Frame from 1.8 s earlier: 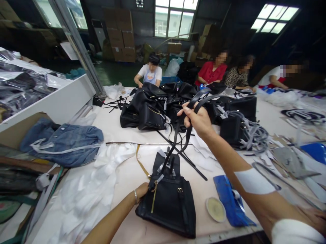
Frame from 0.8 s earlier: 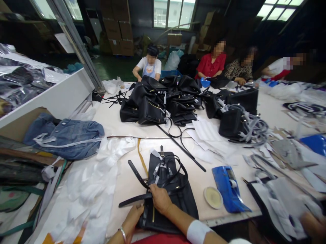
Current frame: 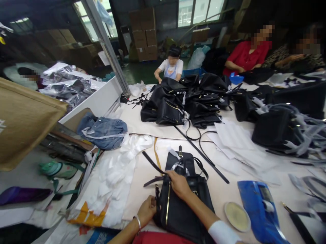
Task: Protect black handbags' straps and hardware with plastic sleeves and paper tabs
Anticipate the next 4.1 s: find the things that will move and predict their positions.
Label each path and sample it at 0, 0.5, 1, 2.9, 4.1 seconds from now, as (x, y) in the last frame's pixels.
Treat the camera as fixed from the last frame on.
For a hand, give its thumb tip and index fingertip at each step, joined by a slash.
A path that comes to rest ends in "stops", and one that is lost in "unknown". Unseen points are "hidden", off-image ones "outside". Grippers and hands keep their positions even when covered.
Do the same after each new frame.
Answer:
black handbag with straps and gold zipper: (183, 201) (180, 198) (176, 190) (182, 195) (166, 193)
left hand: (161, 207)/(160, 203) (156, 208)/(157, 197) (142, 183)/(141, 170) (142, 186)/(143, 183) (98, 178)/(98, 180)
right hand: (173, 179)/(166, 173) (163, 175)/(161, 165) (161, 171)/(159, 172) (198, 193)/(198, 198) (120, 195)/(120, 200)

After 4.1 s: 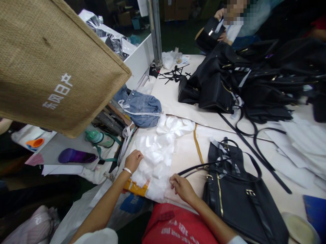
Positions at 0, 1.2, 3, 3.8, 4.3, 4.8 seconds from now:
black handbag with straps and gold zipper: (238, 198) (240, 198) (240, 196) (242, 194) (250, 192) (250, 190)
clear plastic strap sleeve: (142, 161) (159, 174) (175, 183) (173, 177) (174, 169) (177, 167)
left hand: (143, 157)/(142, 158) (159, 160)/(159, 164) (171, 185)/(171, 178) (176, 174)/(175, 178) (179, 167)/(176, 167) (180, 166)/(176, 167)
right hand: (171, 181)/(171, 185) (161, 176)/(163, 175) (180, 183)/(182, 188) (185, 170)/(184, 170) (206, 168)/(203, 169) (206, 172)/(203, 173)

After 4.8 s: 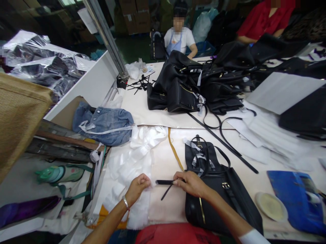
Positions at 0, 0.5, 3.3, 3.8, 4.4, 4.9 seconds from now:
clear plastic strap sleeve: (152, 183) (162, 187) (166, 165) stops
left hand: (152, 182)/(149, 183) (161, 186)/(159, 188) unknown
right hand: (176, 182)/(176, 182) (165, 192)/(163, 181) (168, 200)/(170, 197) unknown

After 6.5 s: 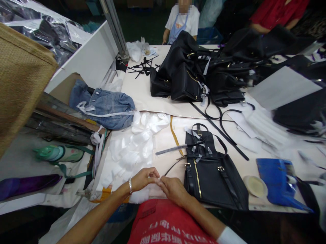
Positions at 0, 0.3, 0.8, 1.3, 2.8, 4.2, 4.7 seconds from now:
clear plastic strap sleeve: (157, 180) (160, 175) (156, 170) (156, 167) (166, 170) (175, 165) (164, 155)
left hand: (159, 182)/(160, 178) (159, 176)/(158, 174) (154, 169)/(154, 169) (154, 165)/(154, 166) (168, 175)/(168, 169) (176, 161)/(174, 164) (185, 149)/(185, 152)
right hand: (160, 183)/(162, 186) (162, 173)/(164, 177) (173, 167)/(173, 167) (176, 166)/(177, 170) (177, 172)/(181, 174) (185, 164)/(184, 164) (191, 152)/(190, 152)

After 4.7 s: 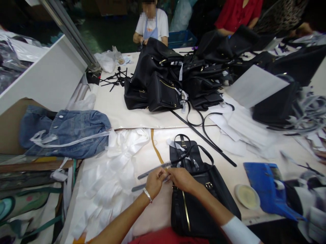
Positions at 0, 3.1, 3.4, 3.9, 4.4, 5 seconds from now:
black handbag with straps and gold zipper: (200, 191) (231, 238) (227, 242) (220, 236) (216, 235) (218, 230)
clear plastic strap sleeve: (149, 172) outside outside (179, 241) outside (179, 241)
clear plastic strap sleeve: (142, 186) outside outside outside outside outside
right hand: (172, 175)/(172, 175) outside outside outside/(204, 236) outside outside/(200, 239)

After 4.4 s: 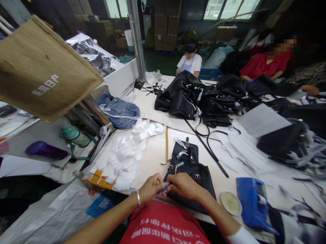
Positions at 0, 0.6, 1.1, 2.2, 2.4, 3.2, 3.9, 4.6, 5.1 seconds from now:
black handbag with straps and gold zipper: (190, 178) (192, 178) (193, 174) (193, 167) stops
clear plastic strap sleeve: (164, 187) (166, 184) (168, 182) (169, 170) (170, 170) (169, 171) (167, 176) (165, 183) (167, 184)
clear plastic strap sleeve: (163, 190) (165, 186) (167, 184) (168, 172) (169, 172) (167, 173) (166, 178) (164, 185) (167, 185)
left hand: (166, 183)/(163, 185) (167, 182)/(164, 183) (167, 179)/(164, 180) (169, 167)/(166, 169) (169, 166)/(167, 169) (169, 165)/(167, 169) (171, 165)/(171, 174) (166, 181)/(164, 184) (163, 172)/(163, 178)
right hand: (173, 188)/(173, 185) (178, 185)/(179, 183) (176, 179)/(177, 179) (187, 176)/(186, 172) (189, 173)/(186, 173) (185, 177)/(180, 170) (182, 173)/(178, 173) (176, 171)/(172, 167) (175, 168)/(173, 165)

